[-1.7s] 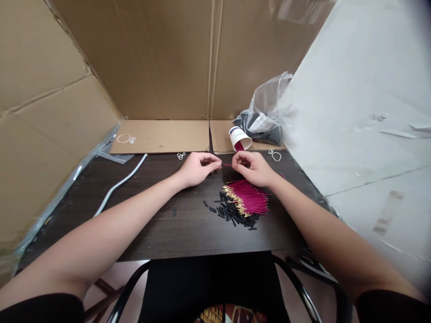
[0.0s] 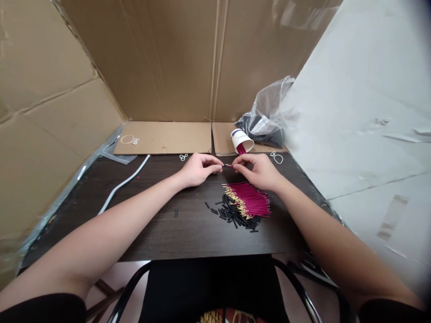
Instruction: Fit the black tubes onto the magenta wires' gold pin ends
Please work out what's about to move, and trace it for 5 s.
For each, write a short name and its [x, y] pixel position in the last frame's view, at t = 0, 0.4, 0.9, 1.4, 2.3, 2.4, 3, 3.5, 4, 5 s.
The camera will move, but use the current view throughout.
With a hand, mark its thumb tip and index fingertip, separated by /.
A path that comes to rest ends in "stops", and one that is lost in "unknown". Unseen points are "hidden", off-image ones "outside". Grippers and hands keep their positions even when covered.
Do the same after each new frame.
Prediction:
magenta wire with gold pin: hidden hidden hidden hidden hidden hidden hidden hidden [233, 183] [232, 168]
short black tube: hidden hidden hidden hidden hidden hidden hidden hidden [226, 195] [222, 166]
left hand: [221, 168]/[223, 167] [223, 169]/[225, 168] [224, 171]/[226, 171] [223, 171]/[226, 171] [224, 172]/[226, 171] [223, 171]/[225, 168] [216, 173]/[217, 171] [226, 193]/[223, 191] [225, 197]/[228, 196] [220, 168]/[220, 164]
right hand: [234, 166]/[233, 169] [233, 169]/[232, 172] [232, 170]/[229, 174] [231, 170]/[228, 173] [231, 172]/[230, 173] [232, 171]/[230, 173] [232, 168]/[233, 168] [238, 181]/[238, 185] [235, 179]/[235, 183] [238, 165]/[234, 169]

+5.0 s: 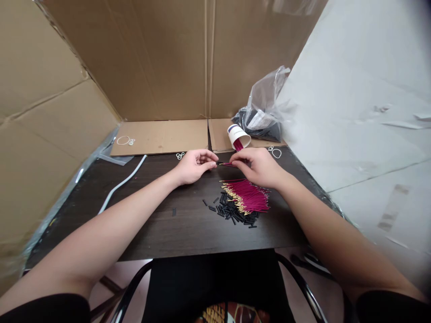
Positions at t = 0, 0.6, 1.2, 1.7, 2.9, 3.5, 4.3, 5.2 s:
short black tube: hidden hidden hidden hidden hidden hidden [224, 189] [220, 164]
left hand: [216, 165]/[217, 161] [217, 164]/[220, 163] [219, 166]/[222, 165] [219, 166]/[222, 164] [220, 177]/[218, 176] [226, 188]/[224, 187] [225, 189]/[223, 190] [220, 166]/[218, 166]
right hand: [234, 162]/[231, 165] [235, 163]/[231, 167] [232, 164]/[228, 168] [231, 164]/[225, 167] [230, 165]/[230, 167] [229, 174]/[232, 178] [234, 160]/[234, 163] [232, 162]/[232, 166]

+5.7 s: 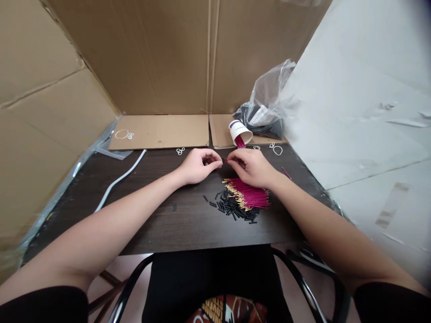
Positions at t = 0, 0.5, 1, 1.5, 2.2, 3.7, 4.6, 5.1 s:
short black tube: hidden hidden hidden hidden [223, 189] [222, 160] stops
left hand: [223, 165]/[222, 164] [223, 165]/[221, 164] [224, 165]/[223, 166] [222, 166]/[222, 167] [222, 190]/[222, 190] [221, 161]/[222, 160] [223, 164]/[223, 158] [212, 161]/[214, 155]
right hand: [230, 162]/[229, 165] [230, 162]/[229, 165] [232, 164]/[230, 165] [232, 165]/[230, 167] [239, 165]/[237, 166] [234, 162]/[234, 164] [230, 164]/[229, 167] [229, 164]/[229, 163]

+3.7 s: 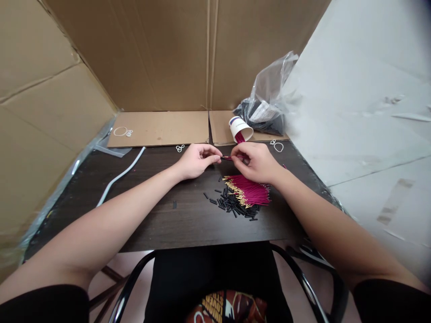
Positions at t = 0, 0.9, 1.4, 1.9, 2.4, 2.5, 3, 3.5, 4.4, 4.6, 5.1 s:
bunch of magenta wires with black tubes: hidden hidden hidden [228, 159] [230, 160] [230, 160] [223, 149] [219, 150] [241, 139] stops
left hand: [221, 159]/[222, 158] [223, 161]/[223, 156] [212, 159]/[214, 153] [213, 159]/[214, 157] [212, 159]/[214, 156] [212, 159]/[214, 154] [228, 153]/[227, 150] [224, 147]/[221, 151] [226, 165]/[227, 161] stops
right hand: [234, 159]/[234, 161] [230, 161]/[229, 164] [230, 161]/[230, 161] [234, 159]/[237, 162] [239, 161]/[238, 163] [237, 160]/[237, 162] [229, 152]/[231, 158] [225, 157]/[227, 165] [247, 141]/[247, 147] [244, 139]/[245, 143] [240, 138]/[243, 141]

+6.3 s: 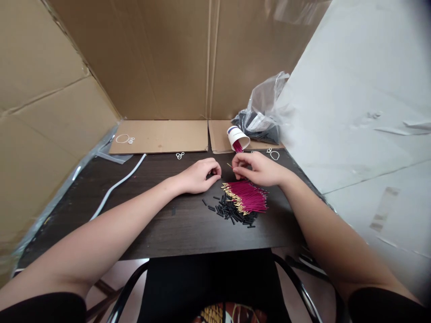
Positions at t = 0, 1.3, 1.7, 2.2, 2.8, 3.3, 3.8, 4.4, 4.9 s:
magenta wire with gold pin: [234, 169] [229, 165] [229, 165] [226, 166] [227, 168] [225, 165] [225, 166] [225, 166] [229, 171]
short black tube: [220, 176] [220, 164] [220, 164] [222, 166] [217, 160] [222, 165] [222, 166] [222, 166] [221, 175]
left hand: [220, 177]/[220, 176] [218, 164]/[217, 167] [218, 165]/[218, 168] [220, 166]/[220, 169] [217, 161]/[217, 160] [221, 167]/[220, 168] [222, 167]/[220, 168] [221, 168]/[219, 169] [221, 177]/[221, 176]
right hand: [234, 171]/[237, 173] [232, 167]/[232, 170] [232, 167]/[233, 170] [230, 168]/[230, 172] [229, 168]/[228, 171] [228, 167]/[228, 170] [227, 167]/[227, 170] [228, 167]/[228, 170] [233, 172]/[231, 174]

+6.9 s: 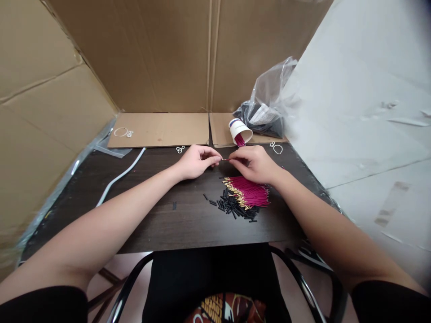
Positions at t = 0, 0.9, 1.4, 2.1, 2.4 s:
magenta wire with gold pin: hidden hidden [233, 180] [231, 159] [229, 161]
short black tube: hidden hidden [223, 170] [224, 159] [224, 161]
left hand: [222, 160]/[221, 162] [224, 176]/[222, 173] [222, 169]/[221, 171] [222, 162]/[222, 161] [223, 163]/[223, 163]
right hand: [231, 161]/[229, 165] [233, 164]/[234, 165] [236, 179]/[238, 182] [233, 162]/[234, 161] [232, 163]/[233, 163]

